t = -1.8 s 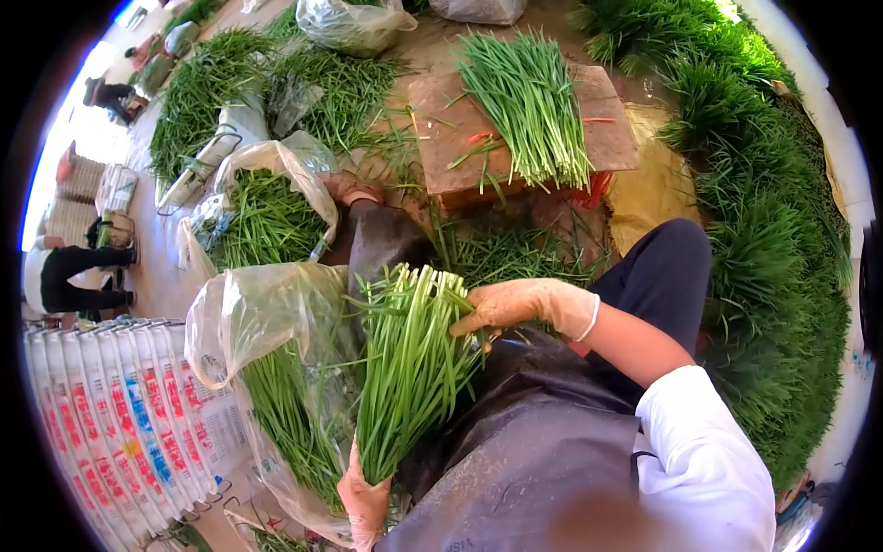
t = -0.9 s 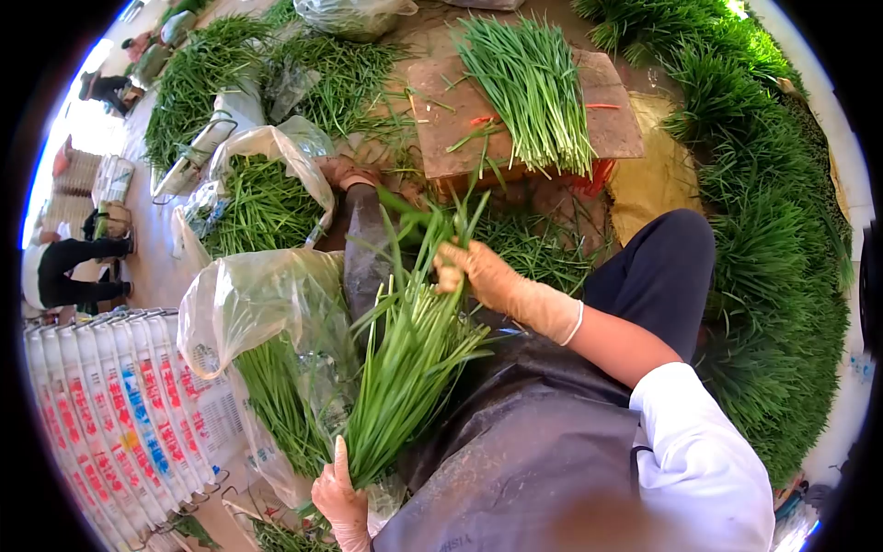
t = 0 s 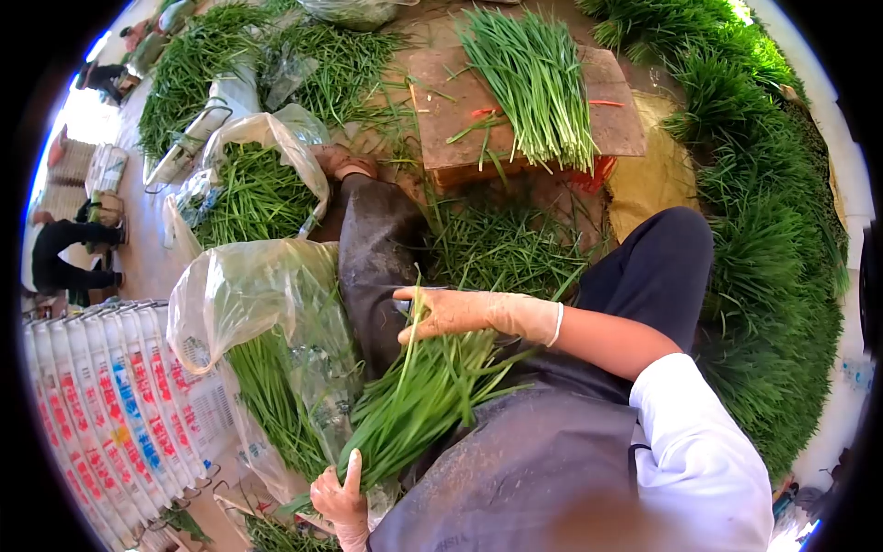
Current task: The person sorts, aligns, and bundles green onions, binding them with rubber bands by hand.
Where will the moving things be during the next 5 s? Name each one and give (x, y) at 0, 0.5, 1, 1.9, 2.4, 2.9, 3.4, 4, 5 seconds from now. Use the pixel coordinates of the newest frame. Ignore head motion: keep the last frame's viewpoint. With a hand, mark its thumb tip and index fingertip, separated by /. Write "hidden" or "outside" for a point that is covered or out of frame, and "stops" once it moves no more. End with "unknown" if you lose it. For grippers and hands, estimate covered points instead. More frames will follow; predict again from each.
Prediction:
small bunch of green onions: (418, 393) (408, 387) (407, 375) (407, 369) (409, 368) (418, 373) (408, 370) (404, 370) (391, 362)
left hand: (346, 479)/(353, 450) (352, 473)/(337, 444) (372, 471)/(349, 439) (385, 472)/(367, 439) (404, 474)/(395, 458) (401, 472)/(386, 453) (399, 473)/(392, 458) (402, 474)/(396, 460) (385, 474)/(393, 472)
right hand: (407, 346)/(398, 322) (470, 226)/(465, 224) (445, 241)/(435, 241) (439, 283)/(433, 271) (453, 268)/(444, 277) (425, 354)/(413, 329) (452, 261)/(458, 250) (459, 228)/(463, 244) (453, 334)/(435, 276)

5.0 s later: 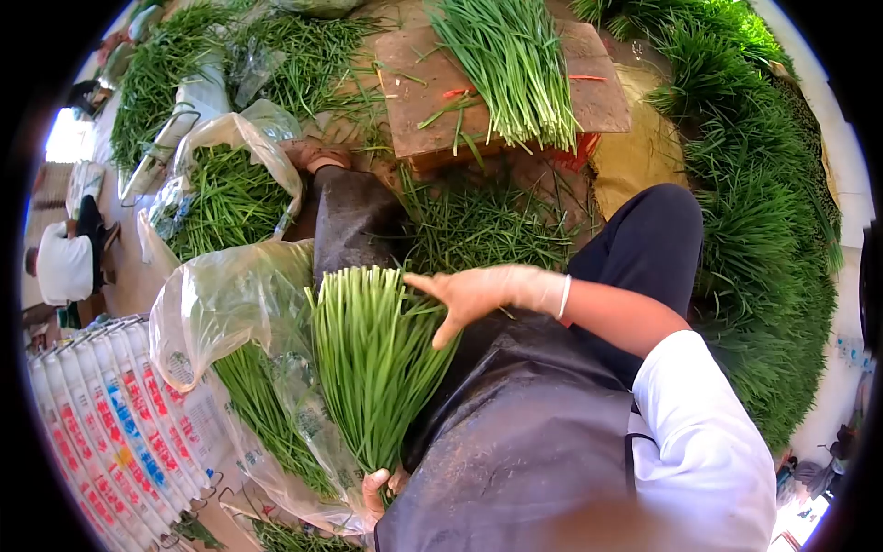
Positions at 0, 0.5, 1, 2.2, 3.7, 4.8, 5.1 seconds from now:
small bunch of green onions: (375, 362) (376, 360) (376, 363) (376, 366) (383, 366) (381, 374) (391, 372)
left hand: (379, 476)/(386, 473) (384, 474)/(393, 472) (378, 472)/(388, 479) (394, 468)/(391, 458) (399, 477)/(390, 463) stops
right hand: (434, 333)/(413, 271) (436, 269)/(433, 259) (417, 300)/(405, 258) (396, 311)/(387, 304) (450, 251)/(440, 222) (427, 336)/(389, 325) (432, 292)/(412, 295)

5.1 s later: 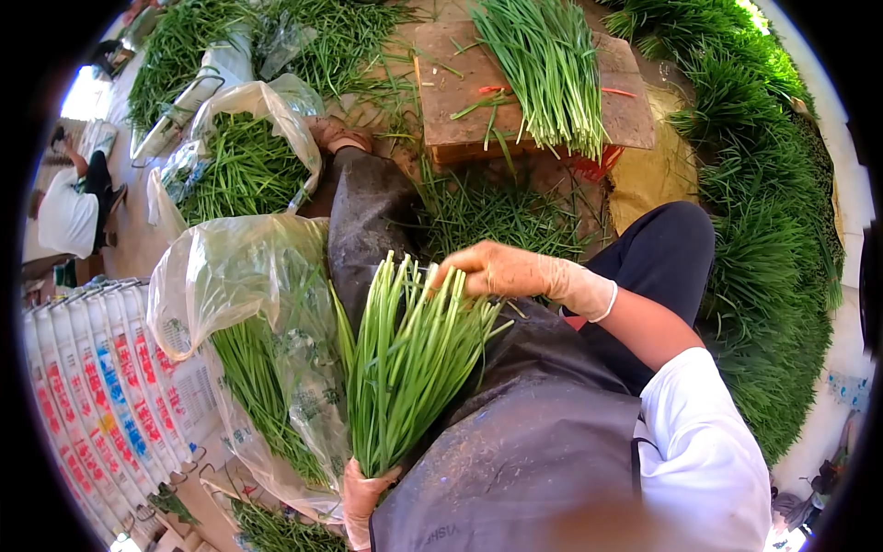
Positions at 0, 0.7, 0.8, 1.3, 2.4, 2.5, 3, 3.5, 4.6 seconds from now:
right hand: (458, 281)/(436, 281) (410, 329)/(409, 334) (428, 271)/(425, 286) (428, 324)/(432, 309) (414, 308)/(416, 307) (415, 285)/(414, 290) (406, 318)/(404, 296) (417, 274)/(421, 269) (431, 256)/(431, 252)

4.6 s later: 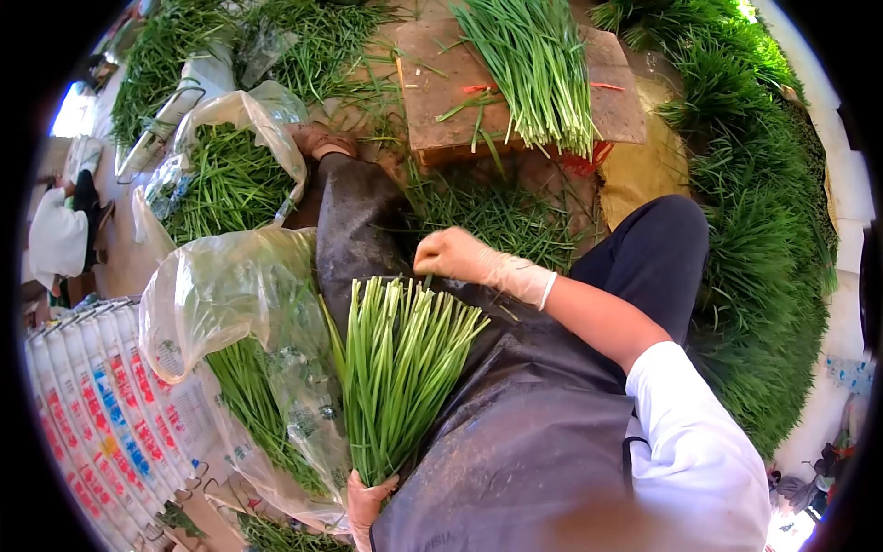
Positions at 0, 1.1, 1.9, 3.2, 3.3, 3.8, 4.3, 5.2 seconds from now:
small bunch of green onions: (396, 373) (399, 373) (392, 378) (402, 385) (403, 406) (664, 164) (534, 184) (381, 105)
left hand: (395, 476)/(382, 465) (395, 477)/(379, 465) (396, 476)/(382, 459) (352, 495)/(326, 436) (329, 487)/(321, 422) unknown
right hand: (422, 265)/(421, 261) (428, 281)/(408, 260) (386, 336)/(377, 332) (459, 280)/(432, 194) (460, 389)/(368, 277) (675, 249)/(570, 102) (433, 62)/(449, 24) (530, 285)/(528, 215)

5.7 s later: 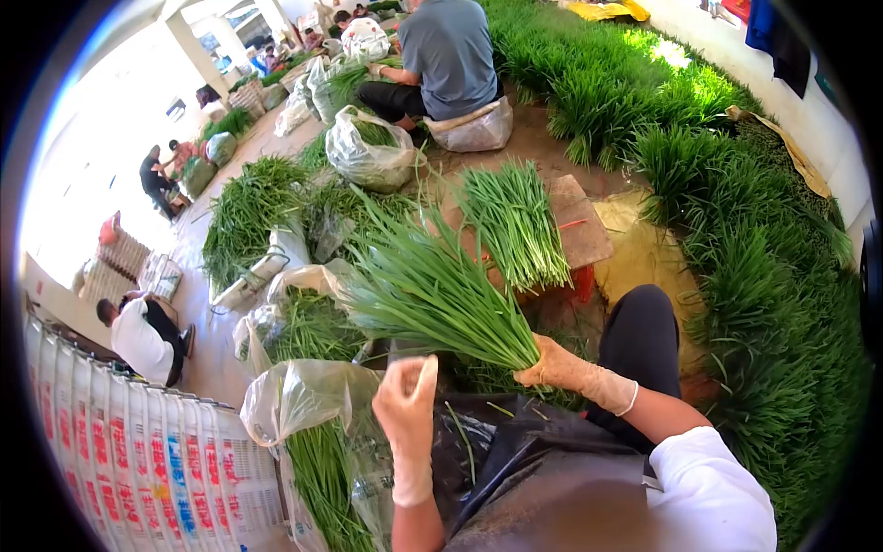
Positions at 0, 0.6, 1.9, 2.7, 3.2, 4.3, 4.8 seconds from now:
small bunch of green onions: (441, 304) (478, 335) (533, 201) hidden hidden hidden hidden
red rubber band: (571, 224) (571, 224) (571, 224) (570, 239) (481, 250) (520, 222) (505, 234)
left hand: (430, 362)/(428, 365) (358, 363)/(357, 362) (547, 232)/(499, 212) (511, 228)/(484, 222) (476, 254)/(469, 254) (524, 238)/(516, 237) (505, 238)/(502, 235)
right hand: (516, 380)/(501, 346) (552, 341)/(537, 315) (548, 246)/(563, 236) (574, 238)/(574, 237) (571, 231)/(574, 231) (530, 215)/(529, 217) (515, 229)/(519, 228)

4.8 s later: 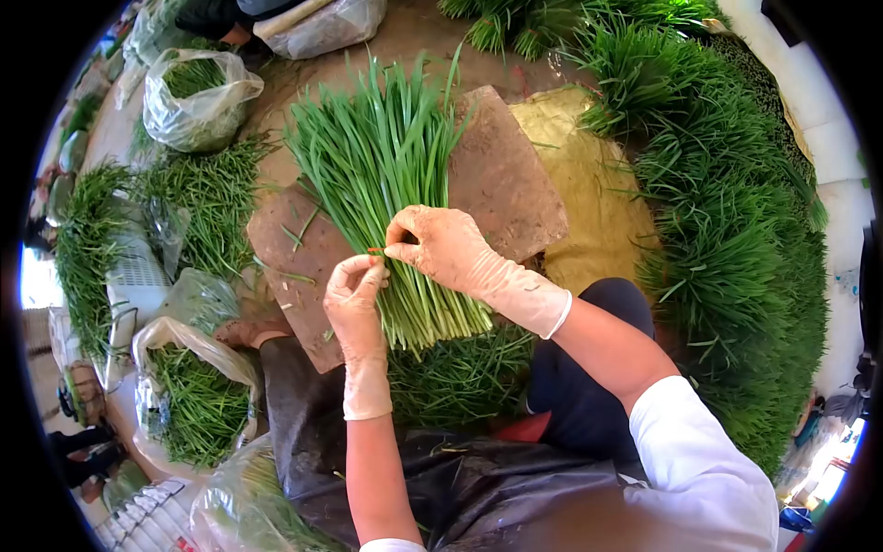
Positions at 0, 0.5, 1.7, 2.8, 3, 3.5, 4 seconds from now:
large bunch of green onions: (390, 207) (390, 207) (411, 199) (261, 149) (323, 151) (391, 192) (450, 190)
red rubber band: (377, 251) (376, 258) (443, 247) (410, 282) (362, 314) (368, 269) (372, 242)
left hand: (377, 266)/(370, 260) (380, 264)/(361, 255) (456, 269)/(363, 257) (315, 267)/(311, 237) (297, 184)/(325, 180) (395, 313)/(321, 264) (391, 301)/(327, 224)
right hand: (394, 251)/(402, 241) (389, 255)/(400, 253) (491, 235)/(487, 234) (426, 248)/(415, 240) (403, 259)/(398, 255) (339, 278)/(346, 274) (320, 194)/(324, 195)

